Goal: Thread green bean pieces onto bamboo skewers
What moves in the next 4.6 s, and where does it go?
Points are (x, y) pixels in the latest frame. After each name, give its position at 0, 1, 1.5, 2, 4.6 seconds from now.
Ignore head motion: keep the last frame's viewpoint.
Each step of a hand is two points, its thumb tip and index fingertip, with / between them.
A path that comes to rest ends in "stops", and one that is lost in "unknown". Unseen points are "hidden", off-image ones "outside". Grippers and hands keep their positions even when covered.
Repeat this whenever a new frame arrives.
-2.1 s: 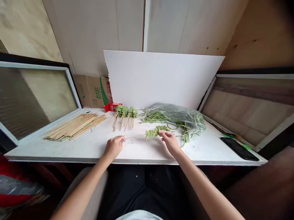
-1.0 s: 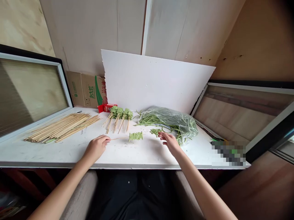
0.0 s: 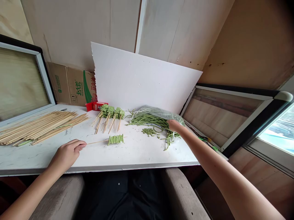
right hand: (169, 126)/(166, 124) (162, 121)/(160, 120) (159, 135)/(158, 134) (161, 130)/(159, 130) (158, 129)/(157, 130)

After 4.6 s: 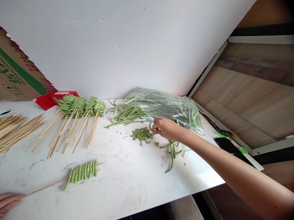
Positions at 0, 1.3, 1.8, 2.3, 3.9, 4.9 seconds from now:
bamboo skewer threaded with bean pieces: hidden hidden (75, 171) (77, 170) (61, 175) (45, 171)
clear plastic bag of long beans: (161, 109) (152, 110) (149, 112) hidden (153, 149) (153, 149)
right hand: (155, 131)/(153, 134) (179, 119)/(173, 114) (181, 117)/(176, 116) unknown

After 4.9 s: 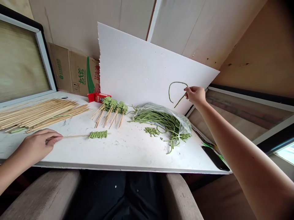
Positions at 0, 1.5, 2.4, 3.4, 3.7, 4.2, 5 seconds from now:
bamboo skewer threaded with bean pieces: (92, 135) (86, 141) stops
long green bean: (177, 82) (120, 134) (121, 134) (122, 134) (122, 135) (121, 135) (120, 139)
left hand: (61, 136)/(61, 138) (113, 126)/(115, 129) (119, 133)/(118, 134) (119, 134)/(118, 135) (120, 135)/(118, 136) (117, 135)/(117, 136) (117, 138)/(114, 139)
right hand: (186, 87)/(185, 91) (129, 144)/(127, 145) (136, 139)/(134, 140) (138, 139)/(138, 137) (138, 139)/(138, 137) (135, 141)/(135, 141) (133, 147)/(131, 146)

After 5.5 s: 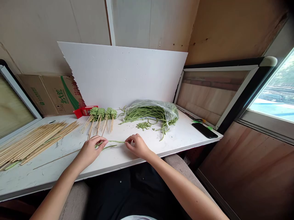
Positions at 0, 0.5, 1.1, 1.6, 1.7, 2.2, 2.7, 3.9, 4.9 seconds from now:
long green bean: (112, 141) (113, 139) (117, 142) (117, 142) (116, 141) (114, 140) (113, 138) (106, 139) (104, 139)
left hand: (108, 142)/(107, 143) (108, 140)/(108, 142) (112, 141)/(112, 142) (112, 142)/(113, 143) (112, 141)/(112, 142) (110, 140)/(111, 141) (108, 139)/(108, 140) (123, 142)/(125, 143) (121, 141)/(120, 147)
right hand: (127, 144)/(125, 144) (129, 141)/(128, 138) (133, 141)/(128, 126) (130, 143)/(127, 127) (130, 140)/(127, 128) (127, 143)/(126, 143) (128, 139)/(128, 137) (124, 140)/(123, 139) (122, 143)/(122, 143)

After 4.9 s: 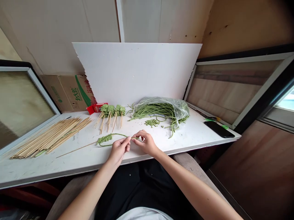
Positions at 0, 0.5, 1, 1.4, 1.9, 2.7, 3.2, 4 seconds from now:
left hand: (132, 137)/(131, 143) (132, 137)/(130, 143) (130, 135)/(128, 141) (128, 134)/(126, 140) (132, 137)/(130, 144) (126, 136)/(128, 139) (128, 136)/(128, 139) (122, 133)/(122, 134)
right hand: (133, 139)/(132, 139) (132, 139)/(132, 140) (131, 138)/(132, 139) (141, 135)/(141, 134) (131, 137)/(131, 136) (132, 137)/(132, 134) (130, 137)/(131, 137) (140, 129)/(139, 129)

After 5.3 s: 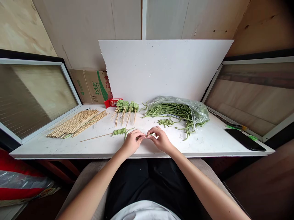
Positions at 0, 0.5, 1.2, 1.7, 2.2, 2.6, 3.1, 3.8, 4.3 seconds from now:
short green bean piece: hidden hidden hidden (156, 124) (158, 132) hidden hidden hidden (157, 132)
short green bean piece: hidden hidden hidden hidden hidden hidden hidden (155, 127) (161, 130)
left hand: (146, 136)/(147, 137) (149, 139)/(148, 144) (150, 134)/(150, 138) (148, 130)/(149, 133) (149, 134)/(148, 129) (150, 138)/(147, 126) (147, 135)/(149, 137) (146, 133)/(148, 134) (147, 135)/(148, 133)
right hand: (147, 136)/(147, 136) (147, 140)/(148, 142) (152, 134)/(149, 136) (154, 126)/(153, 126) (158, 129)/(158, 131) (149, 133)/(148, 133) (150, 134)/(148, 135) (153, 129)/(152, 129) (160, 126)/(161, 132)

